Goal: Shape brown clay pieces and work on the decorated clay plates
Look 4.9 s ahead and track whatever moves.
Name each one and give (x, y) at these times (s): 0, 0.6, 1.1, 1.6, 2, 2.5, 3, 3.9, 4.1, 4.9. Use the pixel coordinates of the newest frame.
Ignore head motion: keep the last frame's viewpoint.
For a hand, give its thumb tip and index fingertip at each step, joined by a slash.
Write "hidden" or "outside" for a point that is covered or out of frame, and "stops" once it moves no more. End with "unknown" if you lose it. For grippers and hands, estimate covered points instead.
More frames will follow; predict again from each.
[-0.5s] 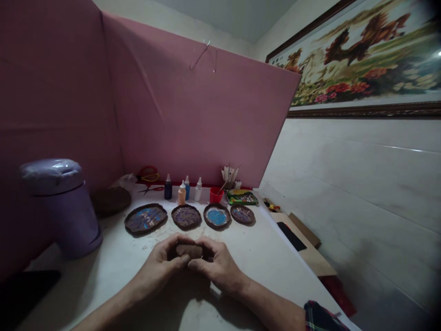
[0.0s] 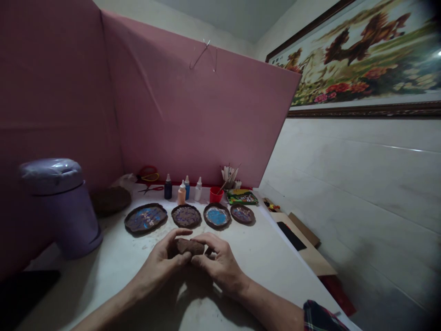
lump of brown clay: (191, 247) (192, 252) (194, 255) (194, 250) (193, 251) (191, 246) (189, 250) (192, 257) stops
left hand: (194, 251)/(193, 235) (193, 249)/(195, 243) (193, 251)/(193, 248) (193, 247)/(195, 244) (195, 254)/(193, 234) (196, 252)/(197, 242) (194, 253)/(194, 245) (192, 256)/(206, 245) (190, 256)/(205, 239) (196, 255)/(197, 259)
right hand: (192, 260)/(190, 245) (187, 272)/(189, 245) (189, 269)/(185, 252) (192, 264)/(187, 252) (193, 259)/(191, 244) (193, 256)/(193, 245) (191, 259)/(190, 252) (192, 257)/(193, 250) (191, 264)/(192, 249) (189, 273)/(189, 264)

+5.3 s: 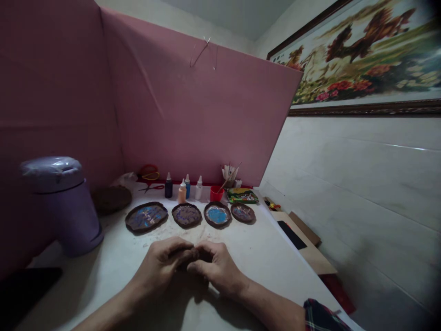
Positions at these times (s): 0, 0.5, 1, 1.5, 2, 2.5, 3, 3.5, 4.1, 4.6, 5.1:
lump of brown clay: (192, 257) (194, 244) (194, 245) (195, 247) (192, 253) (191, 256) (195, 250) (197, 255) (192, 251) (193, 249) (194, 252)
left hand: (194, 251)/(197, 253) (195, 254)/(201, 238) (191, 246)/(193, 229) (197, 255)/(203, 241) (193, 258)/(191, 261) (193, 256)/(187, 265) (197, 256)/(201, 241) (190, 272)/(201, 241) (198, 262)/(193, 253) (198, 253)/(195, 254) (194, 256)/(194, 257)
right hand: (190, 269)/(187, 262) (195, 247)/(194, 243) (194, 252)/(193, 242) (190, 260)/(192, 241) (194, 255)/(190, 250) (194, 255)/(190, 252) (198, 243)/(196, 239) (201, 242)/(197, 242) (193, 256)/(193, 250) (195, 253)/(195, 246) (193, 258)/(193, 248)

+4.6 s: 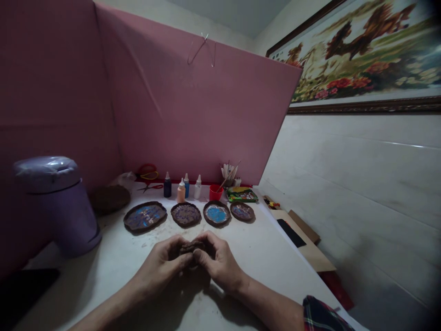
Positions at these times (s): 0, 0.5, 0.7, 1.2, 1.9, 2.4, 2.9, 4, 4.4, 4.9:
left hand: (197, 253)/(194, 254) (193, 256)/(193, 257) (190, 255)/(192, 255) (189, 237)/(195, 235) (196, 255)/(196, 244) (195, 251)/(200, 247) (192, 251)/(191, 260) (192, 261)/(197, 236) (197, 256)/(195, 248) (196, 253)/(191, 254)
right hand: (194, 252)/(194, 246) (192, 258)/(192, 248) (191, 261)/(192, 246) (197, 247)/(198, 237) (196, 257)/(192, 246) (195, 255)/(189, 243) (192, 265)/(189, 248) (199, 246)/(194, 237) (194, 255)/(190, 243) (188, 273)/(190, 245)

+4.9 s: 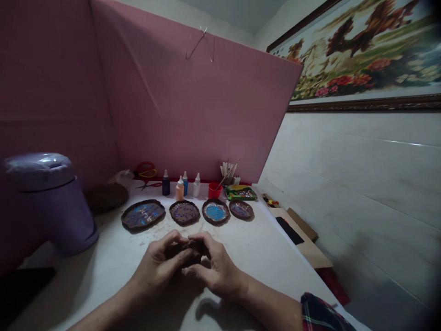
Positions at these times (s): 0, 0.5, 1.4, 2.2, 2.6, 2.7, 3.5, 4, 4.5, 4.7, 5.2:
left hand: (194, 251)/(189, 253) (194, 248)/(192, 247) (187, 241)/(189, 240) (191, 255)/(187, 244) (196, 256)/(191, 248) (195, 255)/(192, 248) (197, 250)/(191, 256) (195, 249)/(188, 259) (197, 249)/(192, 254) (199, 252)/(193, 254) (190, 239)/(191, 252)
right hand: (186, 271)/(188, 243) (188, 264)/(189, 243) (193, 255)/(192, 243) (194, 265)/(187, 250) (197, 265)/(187, 251) (196, 264)/(187, 251) (189, 270)/(186, 244) (188, 269)/(186, 246) (194, 266)/(187, 246) (197, 265)/(187, 246) (193, 266)/(187, 246)

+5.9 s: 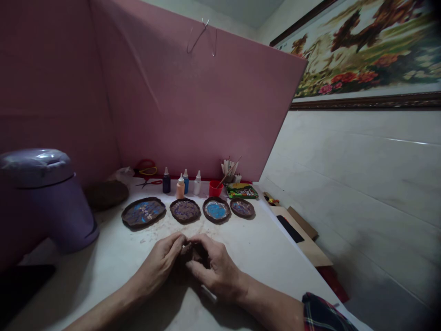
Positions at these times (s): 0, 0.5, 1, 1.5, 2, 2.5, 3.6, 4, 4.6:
left hand: (189, 237)/(188, 252) (192, 238)/(195, 250) (197, 247)/(192, 251) (197, 246)/(192, 252) (194, 246)/(192, 248) (197, 250)/(195, 248) (196, 246)/(197, 246) (196, 250)/(193, 249) (196, 250)/(191, 248)
right hand: (192, 267)/(186, 246) (195, 262)/(189, 242) (198, 259)/(189, 244) (196, 258)/(189, 241) (192, 260)/(188, 239) (195, 256)/(188, 239) (195, 251)/(189, 237) (196, 254)/(188, 239) (196, 255)/(187, 240)

